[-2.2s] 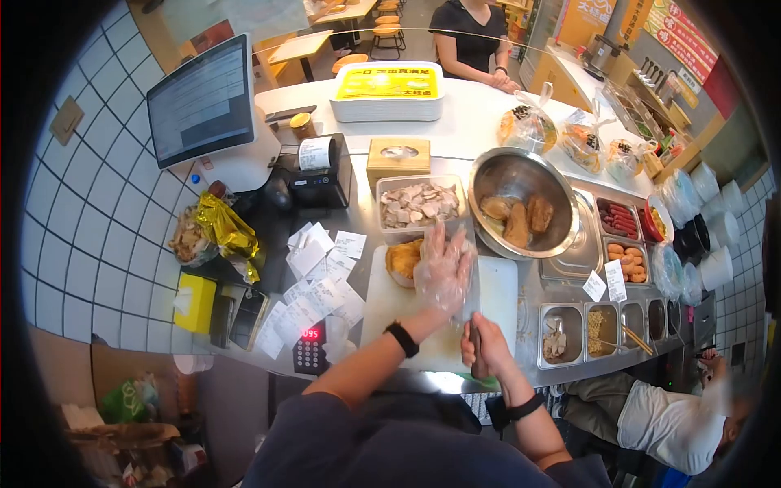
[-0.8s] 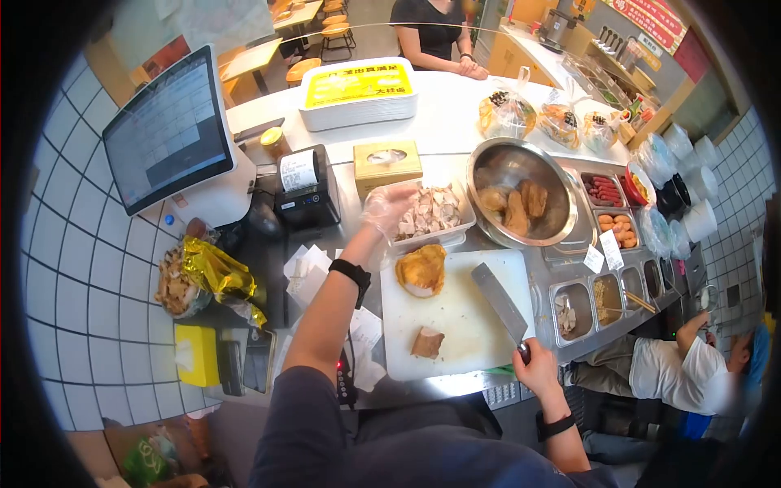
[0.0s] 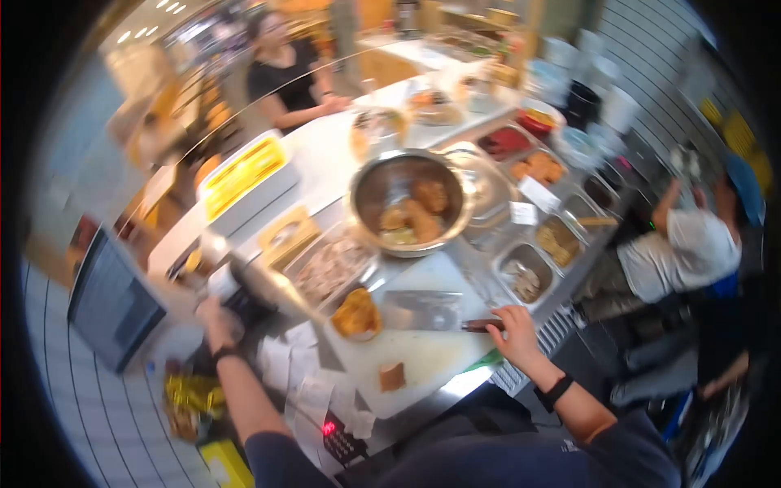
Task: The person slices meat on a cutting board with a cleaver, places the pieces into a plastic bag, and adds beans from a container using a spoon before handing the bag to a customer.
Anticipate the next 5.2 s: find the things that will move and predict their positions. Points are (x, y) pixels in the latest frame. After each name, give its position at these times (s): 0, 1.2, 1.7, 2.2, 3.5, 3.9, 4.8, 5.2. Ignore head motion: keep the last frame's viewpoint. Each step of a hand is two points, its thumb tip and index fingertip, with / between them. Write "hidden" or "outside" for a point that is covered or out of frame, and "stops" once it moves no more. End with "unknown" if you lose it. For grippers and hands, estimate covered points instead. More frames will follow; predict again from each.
long white paper receipt: (223, 283) (524, 259) (501, 241) (502, 237) (518, 209) stops
short white paper receipt: (524, 213) (524, 213) (524, 213) hidden (467, 275) (338, 388) hidden hidden
left hand: (215, 297)/(218, 301) (495, 327)/(488, 316) (492, 340)/(487, 335) (498, 340)/(493, 337) (442, 391)/(437, 391) (374, 447)/(370, 444) (331, 403)/(323, 393) (387, 380)/(368, 381)
right hand: (493, 328)/(496, 313) (528, 262)/(523, 255) (508, 242)/(505, 238) (504, 229)/(504, 226) (478, 264)/(482, 259) (351, 389)/(350, 383) (399, 456)/(401, 449) (467, 343)/(474, 323)

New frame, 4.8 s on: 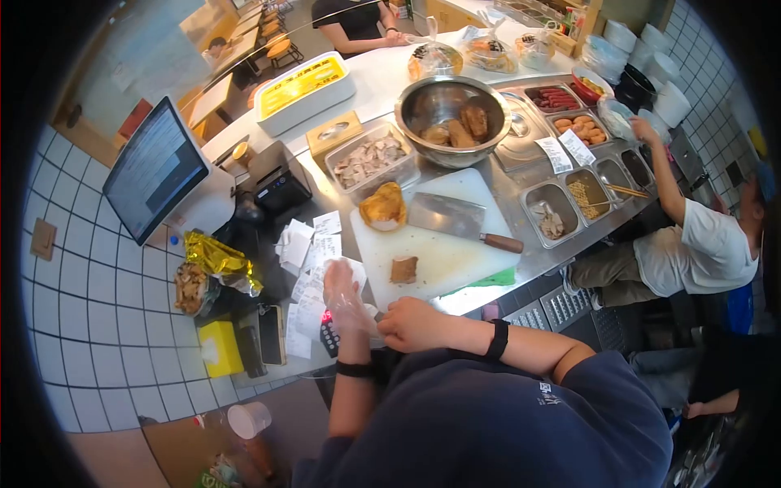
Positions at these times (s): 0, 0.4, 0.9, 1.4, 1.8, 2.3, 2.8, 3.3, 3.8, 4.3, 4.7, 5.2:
steel cleaver with wooden handle: (451, 218) (449, 217) (463, 221) (464, 235) (464, 231) (479, 228) (469, 221) (461, 232) (446, 228) (449, 229) (469, 229) (469, 215)
small brown meat chunk: (404, 270) (404, 270) (454, 249) (462, 250) (448, 243) (455, 239) (465, 236) (457, 239) (447, 244) (452, 244) (460, 243) (462, 239)
left hand: (339, 266)/(334, 263) (398, 274)/(380, 274) (455, 250)/(440, 253) (462, 265)/(451, 257) (440, 248)/(436, 245) (465, 247)/(444, 229) (463, 245)/(453, 241) (456, 245)/(450, 246) (454, 247)/(449, 246) (454, 248)/(449, 251) stops
right hand: (389, 339)/(393, 334) (483, 252)/(492, 234) (501, 244)/(510, 246) (503, 257)/(510, 264) (503, 254)/(510, 261) (507, 248)/(516, 253) (512, 237)/(516, 248) (502, 242)/(514, 249) (482, 235)/(493, 242) (486, 233)/(494, 245) (511, 232)/(524, 243) (513, 211)/(521, 227)

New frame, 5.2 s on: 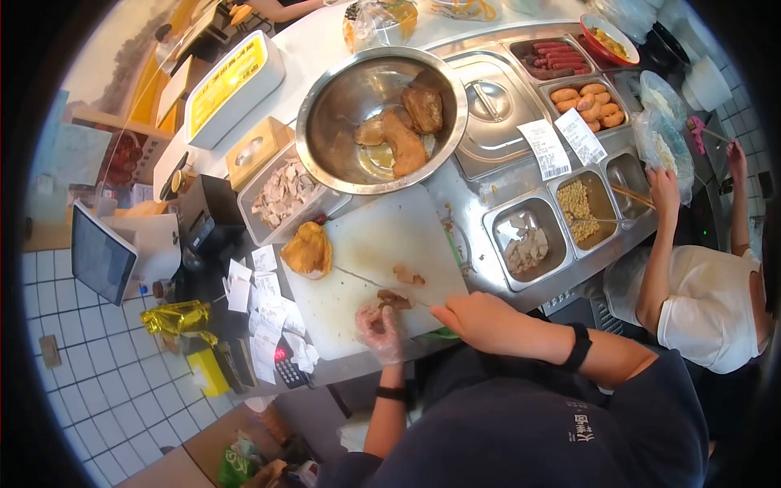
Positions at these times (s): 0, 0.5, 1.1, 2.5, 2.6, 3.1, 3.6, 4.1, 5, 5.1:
steel cleaver with wooden handle: (388, 289) (371, 277) (369, 280) (368, 284) (371, 275) (370, 279) (375, 296) (387, 292) (384, 292) (374, 282)
right hand: (435, 311)/(454, 317) (408, 299)/(424, 305) (408, 302)/(424, 305) (408, 308)/(426, 310) (414, 301)/(428, 301) (409, 303)/(422, 303) (419, 320)/(439, 319) (436, 314)/(455, 318) (422, 328)/(439, 331) (411, 313)/(426, 317)

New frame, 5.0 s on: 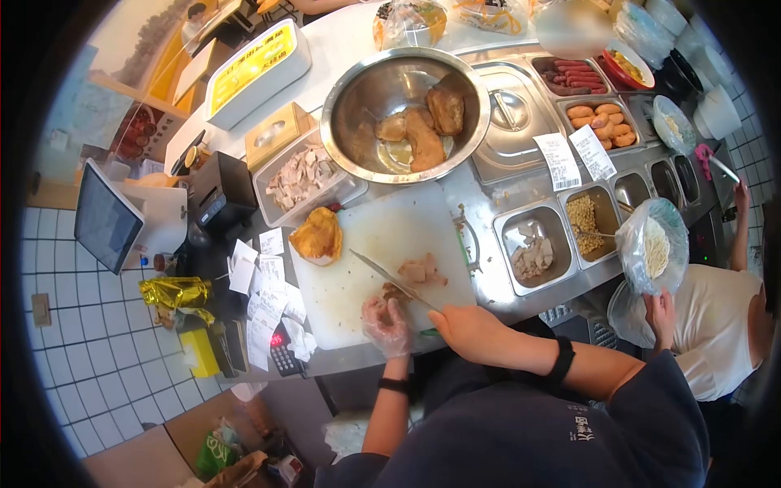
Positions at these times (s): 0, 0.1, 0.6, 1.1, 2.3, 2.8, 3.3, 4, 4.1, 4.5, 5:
steel cleaver with wooden handle: (394, 281) (384, 272) (387, 254) (425, 244) (404, 285) (271, 175) (266, 196) (456, 284) (446, 281) (436, 283) (405, 288)
small brown meat chunk: (395, 293) (395, 291) (397, 291) (400, 300) hidden (303, 318) stops
large golden-skinned meat piece: (316, 237) (316, 237) (316, 237) (316, 237) (316, 237) (316, 237) (316, 237) (353, 260) (357, 263) (369, 255) (361, 276)
bunch of thin meat slices: (421, 270) (421, 270) (421, 270) (421, 270) (404, 277) (284, 179) hidden hidden hidden hidden hidden
left hand: (391, 300)/(388, 309) (392, 299)/(389, 309) (392, 300)/(388, 308) (399, 304)/(394, 289) (310, 301)/(290, 275) (253, 376)/(245, 368) (251, 338)/(251, 331) (361, 269)/(357, 277) (364, 271)/(353, 280) (369, 249)/(349, 236) (350, 289)/(334, 278)
right hand: (430, 319)/(445, 325) (418, 305)/(431, 312) (426, 279)/(441, 289) (468, 271)/(475, 293) (447, 303)/(443, 334) (295, 192)/(311, 219) (302, 228)/(321, 253) (485, 328)/(481, 349) (478, 325)/(478, 346) (466, 320)/(472, 339) (441, 321)/(452, 332)

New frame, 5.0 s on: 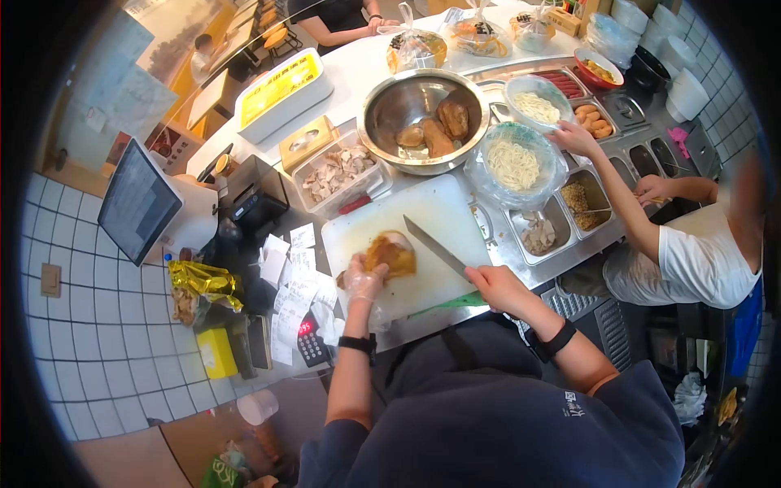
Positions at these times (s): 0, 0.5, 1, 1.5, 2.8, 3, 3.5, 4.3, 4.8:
steel cleaver with wooden handle: (436, 246) (415, 251) (397, 230) (400, 234) (402, 252) (399, 235) (409, 233) (411, 242) (390, 244)
large golden-skinned meat piece: (390, 255) (411, 271) (410, 268) (412, 269) (407, 283) (410, 276) (409, 278) (408, 273) (404, 278)
left hand: (381, 267)/(366, 258) (415, 274)/(406, 269) (414, 272)/(397, 264) (416, 273)/(399, 264) (415, 279)/(403, 268) (417, 282)/(402, 269) (414, 281)/(406, 272) (404, 273)/(395, 275) (407, 272)/(399, 273)
right hand: (469, 270)/(478, 285) (448, 279)/(465, 289) (425, 254)/(440, 266) (431, 257)/(447, 267) (429, 277)/(445, 284) (431, 261)/(446, 270) (441, 253)/(453, 269) (447, 268)/(462, 283) (419, 268)/(436, 276)

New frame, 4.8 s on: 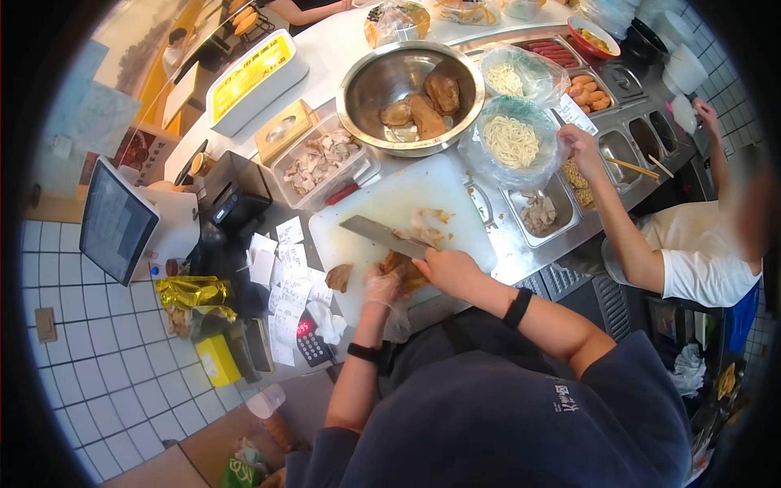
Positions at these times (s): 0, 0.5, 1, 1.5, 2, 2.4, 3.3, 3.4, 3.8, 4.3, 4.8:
steel cleaver with wooden handle: (384, 238) (385, 236) (385, 232) (390, 236) (380, 232) (398, 250) (380, 240) (383, 222) (384, 243) (407, 259) (402, 257)
right hand: (418, 262)/(436, 268) (420, 258)/(435, 264) (416, 256)/(429, 262) (423, 260)/(439, 270) (413, 257)/(428, 265) (442, 274)/(461, 281) (414, 261)/(431, 266) (419, 242)/(434, 251) (420, 266)/(438, 275) (445, 285)/(464, 291) (444, 275)/(461, 280)

